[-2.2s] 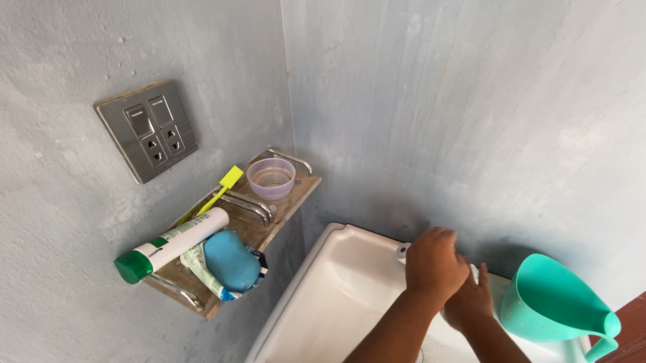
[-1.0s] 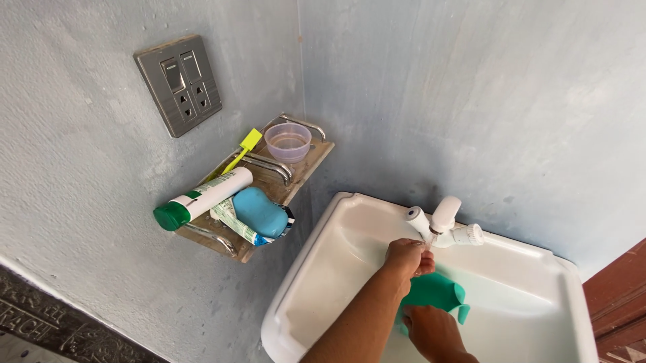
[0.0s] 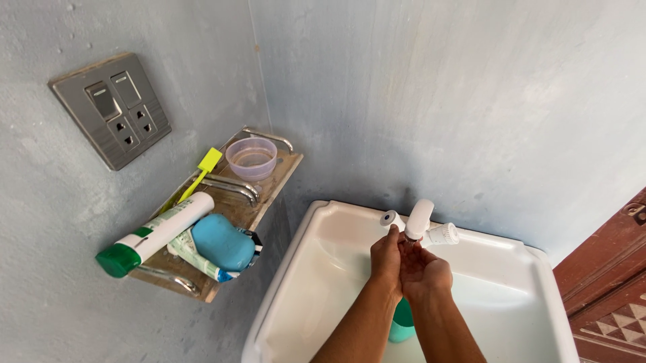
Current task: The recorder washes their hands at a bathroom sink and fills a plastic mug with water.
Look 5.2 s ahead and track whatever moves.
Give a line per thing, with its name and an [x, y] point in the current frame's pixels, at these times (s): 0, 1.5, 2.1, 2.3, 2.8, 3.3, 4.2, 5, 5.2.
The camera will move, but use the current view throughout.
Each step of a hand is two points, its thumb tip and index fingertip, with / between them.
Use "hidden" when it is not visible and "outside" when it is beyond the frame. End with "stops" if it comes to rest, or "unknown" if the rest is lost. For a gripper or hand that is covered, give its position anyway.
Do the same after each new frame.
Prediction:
left hand: [392, 227]/[414, 236] [453, 217]/[463, 224] [390, 219]/[412, 226] [390, 217]/[414, 227] [401, 223]/[418, 231] [468, 225]/[484, 233] [382, 223]/[402, 229] [419, 244]/[417, 247] [399, 221]/[399, 225]
right hand: [426, 255]/[414, 242] [494, 241]/[477, 227] [428, 244]/[413, 233] [427, 246]/[410, 233] [435, 250]/[420, 237] [501, 252]/[488, 235] [415, 244]/[405, 235] [416, 202]/[404, 196] [407, 218]/[403, 209]

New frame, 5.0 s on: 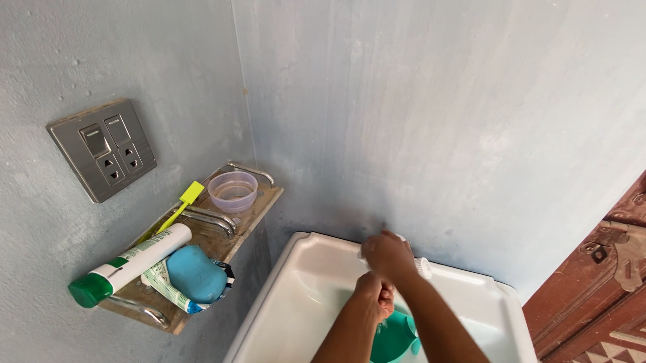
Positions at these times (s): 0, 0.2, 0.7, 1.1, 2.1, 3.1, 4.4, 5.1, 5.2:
left hand: [384, 281]/[381, 283] [365, 257]/[364, 261] [417, 214]/[413, 229] [356, 262]/[360, 265] [347, 263]/[353, 266] [364, 264]/[379, 267] [315, 267]/[323, 268] [357, 265]/[373, 272] [356, 264]/[374, 271]
right hand: [376, 241]/[366, 234] [369, 255]/[367, 247] [377, 240]/[384, 250] [373, 238]/[374, 241] [372, 230]/[363, 232] [395, 279]/[380, 267] [366, 278]/[354, 272] [388, 280]/[378, 271] [390, 279]/[379, 269]

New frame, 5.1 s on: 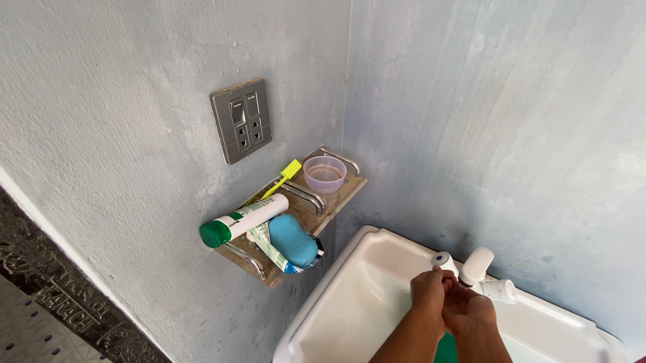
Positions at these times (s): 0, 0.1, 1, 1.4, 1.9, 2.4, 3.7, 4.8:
left hand: [435, 267]/[453, 278] [435, 266]/[456, 277] [423, 291]/[441, 303] [379, 257]/[388, 260] [420, 267]/[421, 271] [443, 264]/[459, 274] [395, 279]/[411, 284] [498, 272]/[488, 255]
right hand: [463, 291]/[454, 280] [466, 291]/[455, 278] [450, 308]/[438, 298] [412, 274]/[399, 265] [460, 282]/[457, 278] [475, 286]/[461, 272] [423, 284]/[408, 275] [512, 249]/[495, 242]

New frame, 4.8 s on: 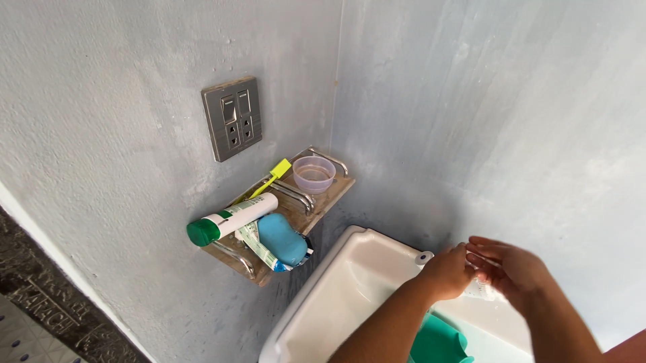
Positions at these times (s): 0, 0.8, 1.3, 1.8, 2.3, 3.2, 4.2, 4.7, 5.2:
left hand: [474, 269]/[465, 253] [444, 284]/[444, 288] [427, 272]/[439, 276] [419, 253]/[443, 262] [430, 248]/[448, 260] [403, 279]/[417, 293] [419, 261]/[426, 264] [420, 258]/[435, 274] [423, 270]/[436, 280]
right hand: [487, 247]/[472, 240] [440, 256]/[444, 259] [477, 271]/[472, 262] [458, 282]/[443, 269] [462, 281]/[450, 267] unknown

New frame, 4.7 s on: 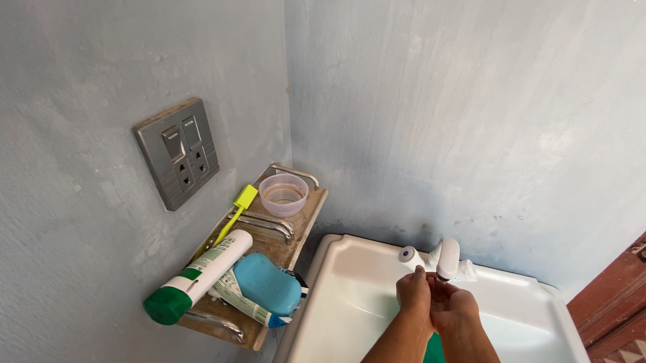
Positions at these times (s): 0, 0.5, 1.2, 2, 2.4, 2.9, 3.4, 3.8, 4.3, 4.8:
green plastic mug: [435, 349] [435, 349] [435, 349] [435, 349] [435, 349] [424, 352] outside outside outside outside
left hand: [417, 266]/[436, 279] [421, 276]/[437, 284] [422, 268]/[422, 269] [428, 312]/[428, 284] [427, 343]/[421, 320] outside outside/[377, 352] outside outside outside
right hand: [446, 288]/[432, 277] [449, 293]/[437, 283] [436, 248]/[429, 240] [445, 304]/[454, 273] [427, 333]/[430, 319] [420, 358]/outside outside outside outside outside

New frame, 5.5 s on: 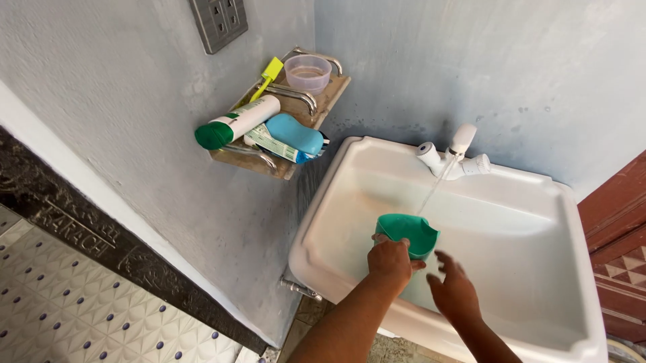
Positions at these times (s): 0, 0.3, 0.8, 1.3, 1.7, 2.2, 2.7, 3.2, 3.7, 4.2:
green plastic mug: [408, 240] [420, 246] [424, 250] [493, 256] [544, 248] [498, 272] [477, 265] [434, 235] [457, 246] [455, 261]
left hand: [429, 272]/[401, 241] [418, 271]/[401, 257] [408, 268]/[403, 245] [476, 264]/[477, 247] [517, 274]/[504, 252] [476, 271]/[457, 263] [425, 251]/[428, 242] [385, 223]/[387, 224] [411, 236]/[414, 239] [427, 236]/[427, 230]
right hand: [428, 279]/[432, 262] [428, 304]/[428, 307] [418, 305]/[409, 305] [509, 332]/[505, 322] [526, 285]/[525, 286] [534, 263]/[530, 248] [495, 242]/[493, 228] [441, 218]/[441, 206] [440, 234]/[448, 206] [444, 222]/[462, 234]

